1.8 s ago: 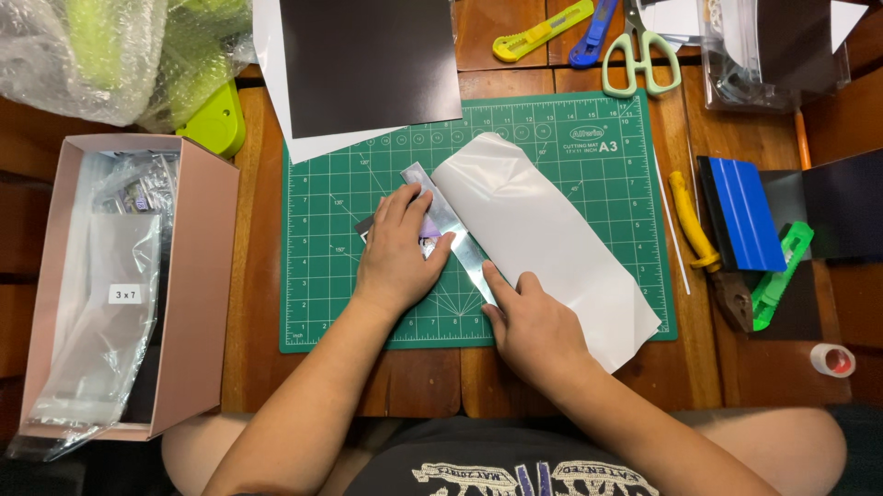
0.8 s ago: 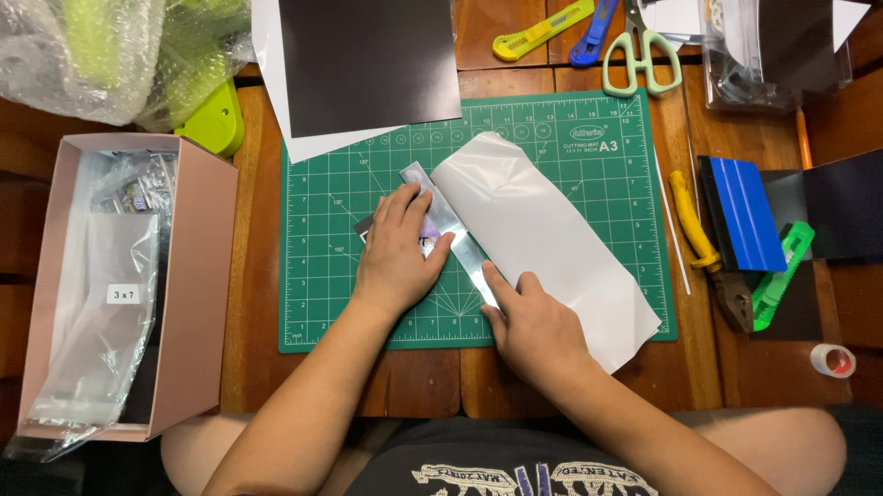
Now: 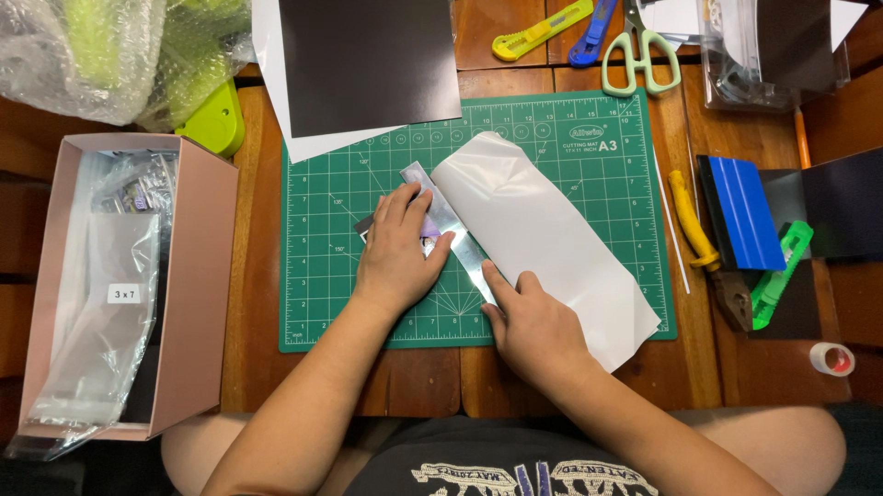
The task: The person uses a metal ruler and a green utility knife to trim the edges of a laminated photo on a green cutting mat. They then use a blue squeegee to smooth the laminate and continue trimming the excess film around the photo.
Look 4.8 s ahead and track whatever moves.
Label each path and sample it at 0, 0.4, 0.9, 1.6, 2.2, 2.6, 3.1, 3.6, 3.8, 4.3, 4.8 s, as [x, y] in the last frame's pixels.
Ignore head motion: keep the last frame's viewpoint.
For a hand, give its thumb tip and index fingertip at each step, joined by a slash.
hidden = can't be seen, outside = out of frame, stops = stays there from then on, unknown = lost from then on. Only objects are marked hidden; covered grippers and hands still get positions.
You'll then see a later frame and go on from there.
green utility knife: [781, 274] [781, 274] [781, 274] [779, 273] [774, 239] [488, 222] [456, 209] [435, 215] [433, 211] stops
metal ruler: [475, 265] [474, 264] [477, 268] [418, 174] stops
left hand: [449, 238]/[428, 197] [450, 238]/[428, 196] [452, 238]/[432, 196] [452, 228]/[438, 216] [449, 234]/[429, 201] [461, 236]/[437, 196] [461, 239]/[435, 195] [448, 220]/[434, 195] [443, 214]/[435, 196] [436, 211]/[434, 196] [438, 204]/[437, 195]
right hand: [489, 305]/[491, 266] [490, 304]/[490, 266] [491, 310]/[492, 269] [759, 280]/[800, 256] [733, 259]/[748, 239] [487, 238]/[493, 197] [460, 223]/[459, 181] [453, 222]/[443, 185] [451, 221]/[444, 184] stops

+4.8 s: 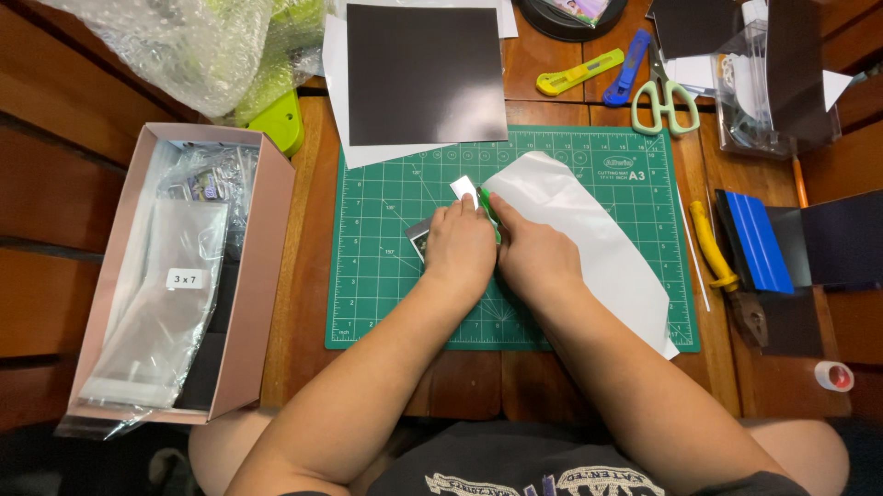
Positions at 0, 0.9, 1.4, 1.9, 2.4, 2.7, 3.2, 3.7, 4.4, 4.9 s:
green utility knife: [490, 215] [508, 244] [525, 267] [536, 273] [498, 217] [494, 215] [492, 212] [505, 237] [531, 272] [531, 225]
left hand: [483, 217]/[480, 210] [491, 219]/[479, 210] [496, 248]/[477, 209] [497, 245]/[476, 210] [491, 225]/[478, 207] [484, 218]/[476, 209] [481, 219]/[475, 211] [489, 227]/[479, 208] [497, 245]/[475, 207] [495, 246]/[475, 209]
right hand: [500, 229]/[492, 200] [524, 259]/[510, 225] [542, 287]/[525, 252] [550, 294]/[536, 258] [510, 236]/[498, 202] [506, 235]/[495, 200] [498, 231]/[492, 199] [518, 248]/[503, 218] [543, 285]/[528, 253] [544, 249]/[529, 207]

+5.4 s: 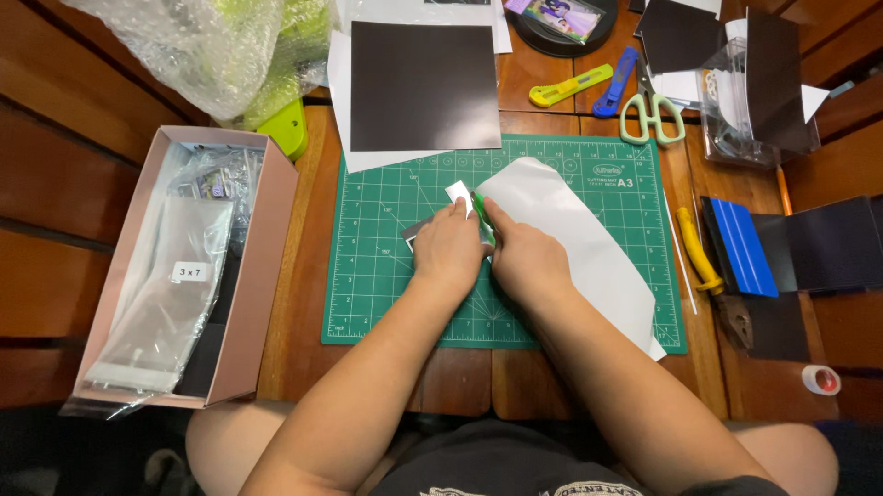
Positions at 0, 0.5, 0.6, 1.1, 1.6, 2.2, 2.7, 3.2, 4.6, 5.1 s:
green utility knife: [484, 218] [483, 209] [487, 208] [498, 229] [512, 255] [530, 265] [526, 272] [495, 209] [508, 251] [548, 279]
right hand: [495, 236]/[487, 204] [495, 232]/[486, 204] [498, 233]/[488, 205] [508, 251]/[496, 223] [523, 276]/[511, 244] [531, 291]/[520, 260] [543, 300]/[529, 265] [502, 238]/[491, 207] [526, 277]/[512, 244] [557, 306]/[540, 269]

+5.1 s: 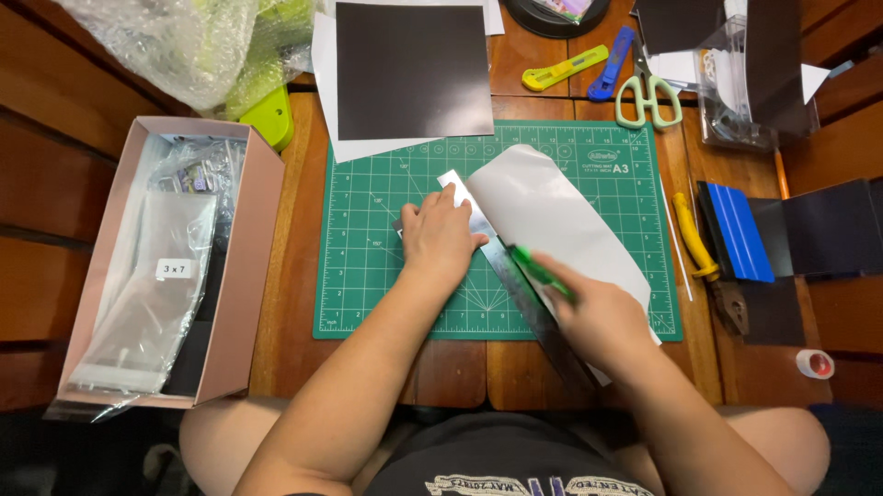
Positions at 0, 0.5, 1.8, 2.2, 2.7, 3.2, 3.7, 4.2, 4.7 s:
green utility knife: [541, 274] [718, 222] [654, 159] [666, 205] stops
metal ruler: [512, 278] [512, 278] [501, 286] [501, 287] [499, 289] [491, 290] [472, 280] [428, 267] [428, 267]
white laminate sheet with black piece: [564, 240] [564, 240] [564, 240] [558, 252] [539, 262] [558, 262] [586, 215] [716, 21] [544, 174]
small purple photo: [399, 229] [399, 229] [450, 237] [450, 239] [451, 236] [423, 211] [395, 215] [379, 191] [379, 191]
left hand: [483, 239]/[466, 205] [479, 244]/[464, 215] [469, 243]/[459, 210] [468, 242]/[460, 212] [469, 243]/[461, 218] [475, 236]/[481, 226] [464, 219]/[465, 200] [493, 202]/[511, 193] [486, 171]/[454, 143]
right hand: [552, 295]/[535, 258] [702, 222]/[688, 231] [649, 177]/[652, 174] [540, 218]/[542, 186] [486, 221]/[532, 166] [522, 197]/[535, 167] [606, 136]/[607, 108] [744, 45]/[759, 65] [505, 273]/[476, 258]

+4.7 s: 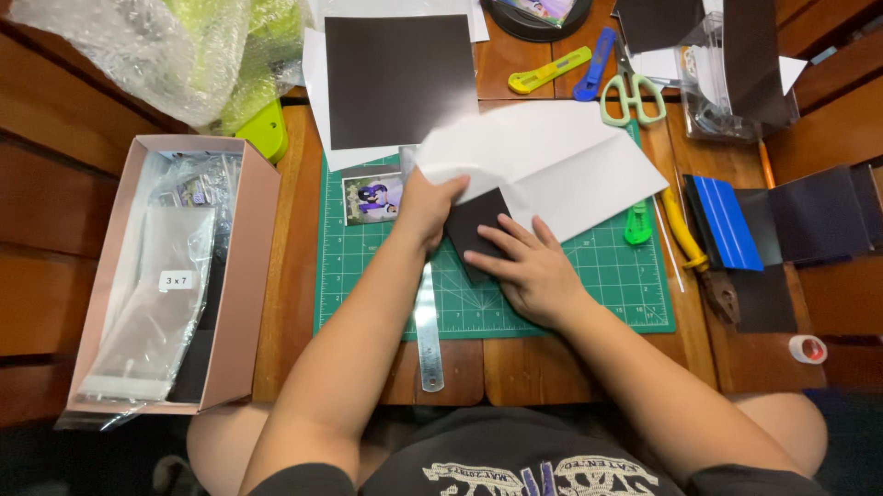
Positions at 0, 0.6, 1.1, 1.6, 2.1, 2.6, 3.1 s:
green utility knife: [637, 223] [638, 207] [710, 201] [591, 203] [559, 196] [505, 204] [501, 206]
left hand: [476, 172]/[445, 146] [513, 236]/[502, 200] [517, 228]/[497, 183] [514, 239]/[488, 192] [503, 237]/[485, 198] stops
right hand: [499, 270]/[469, 257] [627, 216]/[652, 188] [687, 225]/[738, 180] [587, 211]/[593, 179] [562, 201]/[551, 209] [523, 226]/[514, 191] [521, 224]/[510, 195]

